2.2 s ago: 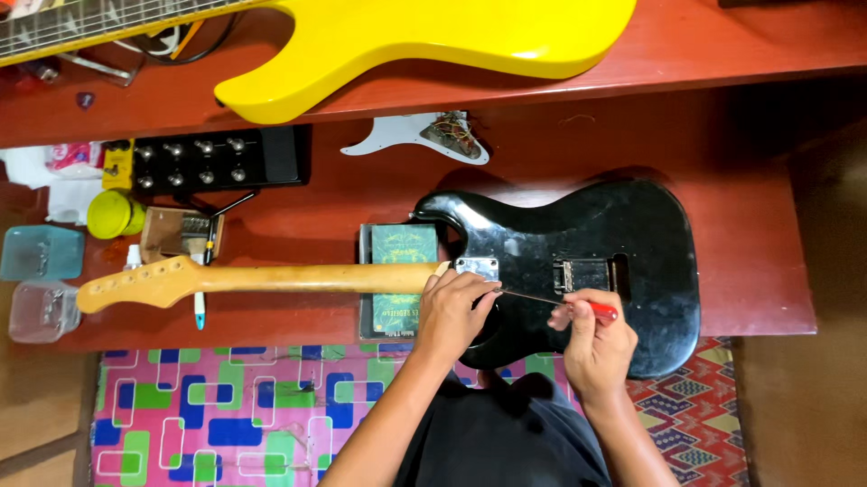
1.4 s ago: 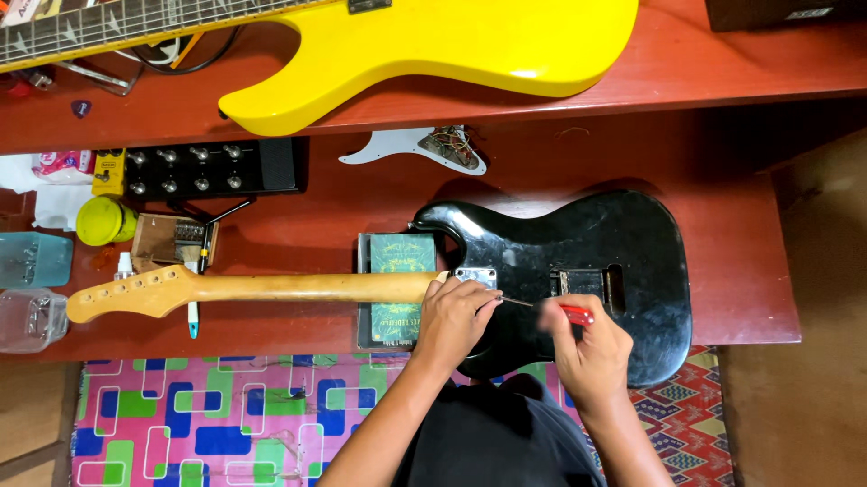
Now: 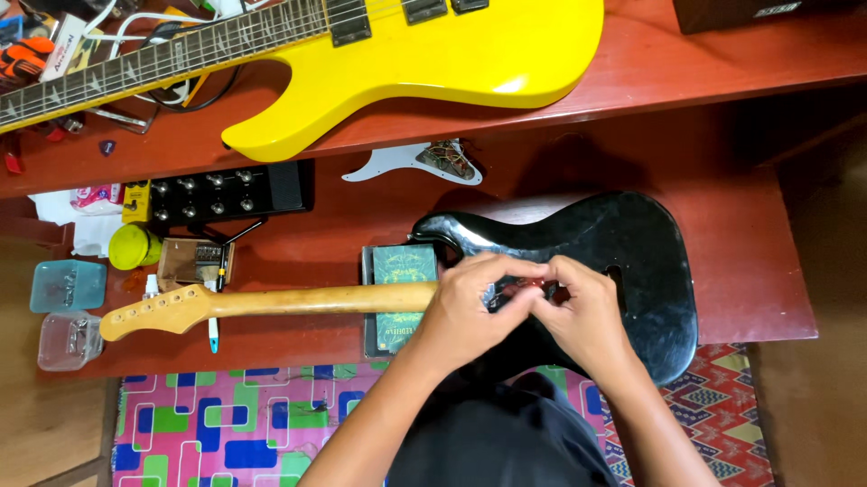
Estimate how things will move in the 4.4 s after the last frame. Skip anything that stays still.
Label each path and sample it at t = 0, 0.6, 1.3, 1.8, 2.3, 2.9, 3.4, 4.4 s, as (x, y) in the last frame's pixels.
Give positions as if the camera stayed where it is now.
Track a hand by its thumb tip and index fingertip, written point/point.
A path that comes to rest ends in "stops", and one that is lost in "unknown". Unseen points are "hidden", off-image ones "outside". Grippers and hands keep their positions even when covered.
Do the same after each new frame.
left hand: (538, 290)/(545, 271) (510, 288)/(516, 268) (472, 314)/(474, 279) (469, 315)/(472, 270) (467, 314)/(464, 255) (468, 314)/(466, 260) (526, 318)/(524, 273) (519, 290)/(515, 256)
right hand: (528, 287)/(533, 290) (524, 290)/(524, 265) (521, 301)/(518, 291) (520, 297)/(521, 284) (522, 296)/(521, 282) (518, 300)/(522, 284) (519, 306)/(521, 284) (529, 296)/(531, 263)

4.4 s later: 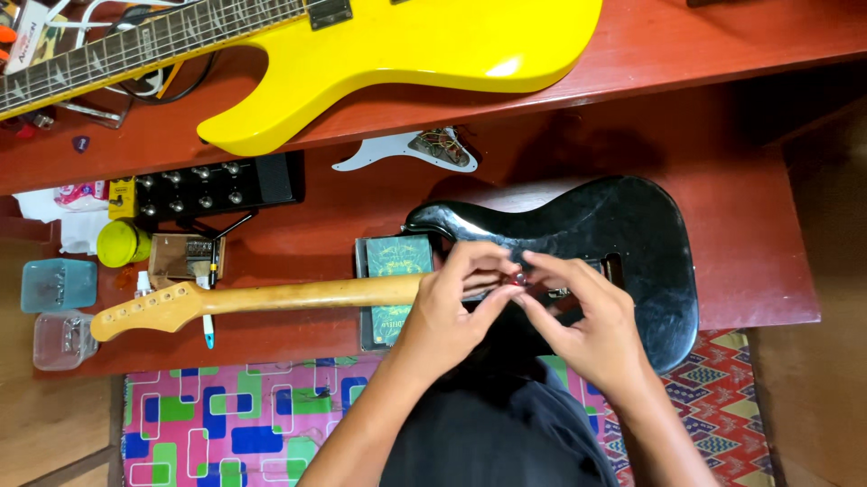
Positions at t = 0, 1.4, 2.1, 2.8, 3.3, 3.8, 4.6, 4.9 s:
red-handled screwdriver: (515, 280) (499, 282) (502, 291) (502, 293) (502, 292) stops
left hand: (514, 289)/(509, 254) (488, 299)/(490, 293) (487, 297)/(490, 293) (486, 300)/(490, 294) (485, 299)/(491, 293) (486, 300)/(490, 293) (482, 300)/(480, 288) (484, 299)/(479, 286)
right hand: (525, 294)/(525, 260) (505, 294)/(524, 273) (525, 303)/(520, 297) (511, 293)/(543, 298) (516, 302)/(532, 293) (513, 287)/(531, 283) (501, 303)/(526, 294) (502, 294)/(515, 280)

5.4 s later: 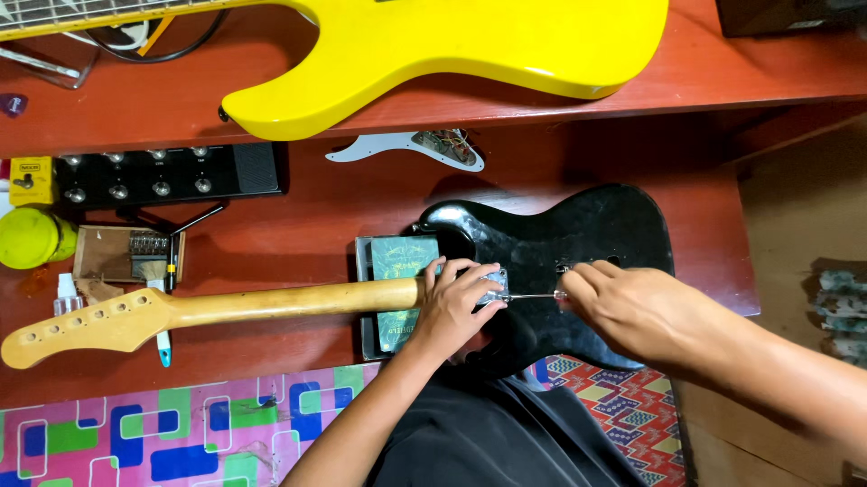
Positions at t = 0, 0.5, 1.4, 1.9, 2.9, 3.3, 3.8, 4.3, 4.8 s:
red-handled screwdriver: (558, 295) (557, 290) (554, 294) (561, 294) (557, 296) (570, 287) (567, 294) (577, 297) (570, 297)
left hand: (502, 303)/(497, 289) (500, 304)/(498, 290) (498, 304)/(497, 291) (500, 306)/(500, 275) (499, 306)/(498, 273) (590, 316)/(586, 274) (590, 308)/(597, 280) (597, 305)/(589, 291) (587, 305)/(595, 286)
right hand: (575, 304)/(578, 299) (557, 301)/(591, 292) (553, 298)/(594, 295) (559, 302)/(590, 287) (568, 305)/(593, 289) (567, 296)/(556, 277) (549, 295)/(571, 290) (562, 297)/(565, 288) (553, 301)/(569, 300)

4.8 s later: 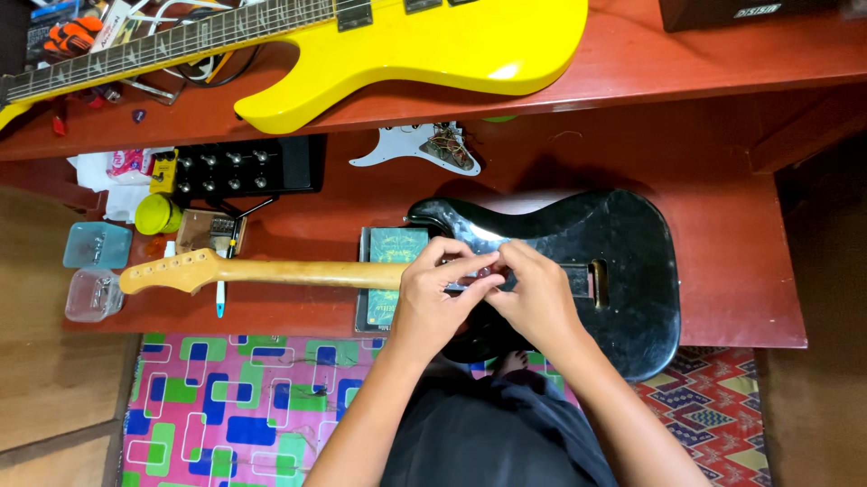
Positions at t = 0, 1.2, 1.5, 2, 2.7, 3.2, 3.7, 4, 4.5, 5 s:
red-handled screwdriver: (489, 272) (465, 270) (469, 263) (476, 267) (477, 273) (488, 275) (488, 275) (490, 278) (488, 271) (496, 274)
left hand: (493, 276)/(495, 257) (471, 283)/(477, 258) (470, 266)/(475, 254) (476, 270)/(477, 255) (451, 283)/(438, 270) (454, 300)/(457, 300) (473, 294)/(462, 291) (471, 292)/(458, 292) (477, 281)/(455, 294) (475, 275)/(456, 292)
right hand: (487, 280)/(498, 279) (466, 270)/(495, 281) (479, 274)/(477, 259) (490, 279)/(493, 234) (510, 296)/(498, 291) (523, 293)/(494, 279) (515, 290)/(491, 278) (519, 294)/(492, 278) (499, 273)/(503, 270) (503, 275)/(516, 275)

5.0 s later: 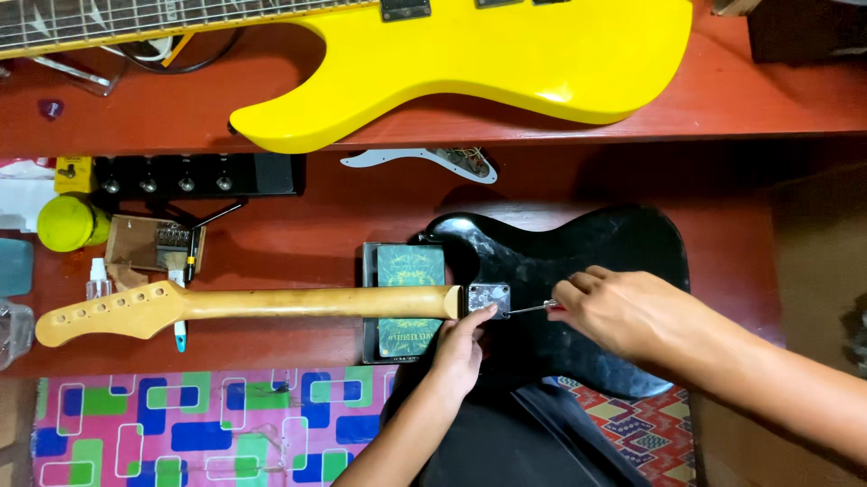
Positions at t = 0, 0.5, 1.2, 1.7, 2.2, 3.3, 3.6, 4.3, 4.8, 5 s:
right hand: (563, 310)/(571, 306) (547, 316)/(566, 305) (558, 313)/(558, 302) (550, 318)/(559, 305) (556, 302)/(569, 301) (543, 314)/(550, 300) (551, 314)/(550, 302) (550, 310)/(536, 278) (543, 301)/(550, 288) (546, 317)/(552, 305)

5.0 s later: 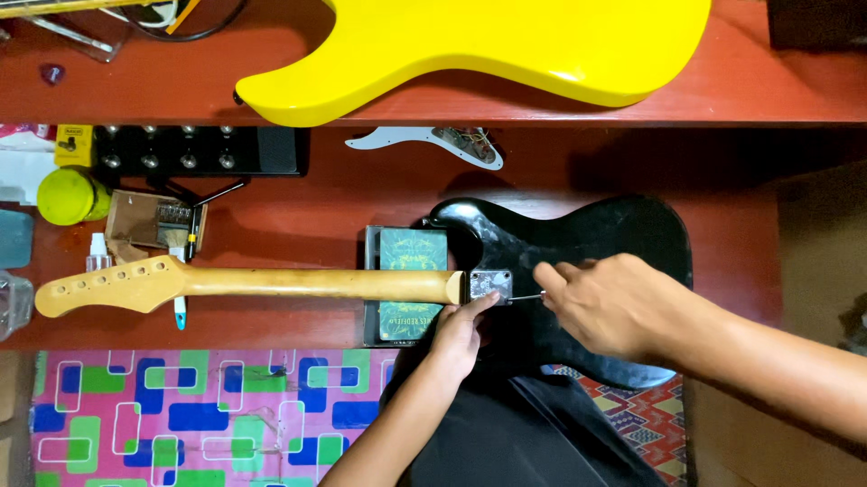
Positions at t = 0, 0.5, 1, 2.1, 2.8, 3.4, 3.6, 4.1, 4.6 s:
red-handled screwdriver: (545, 294) (537, 308) hidden (596, 293) stops
left hand: (511, 285)/(488, 297) (510, 283)/(481, 290) (508, 287)/(484, 290) (500, 288)/(470, 294) (493, 342)/(487, 329) (454, 299)/(471, 260) (454, 298)/(471, 259) (480, 308)/(478, 265) (478, 308)/(478, 266)
right hand: (551, 303)/(557, 292) (543, 313)/(541, 313) (505, 267)/(502, 262) (504, 281)/(505, 277) stops

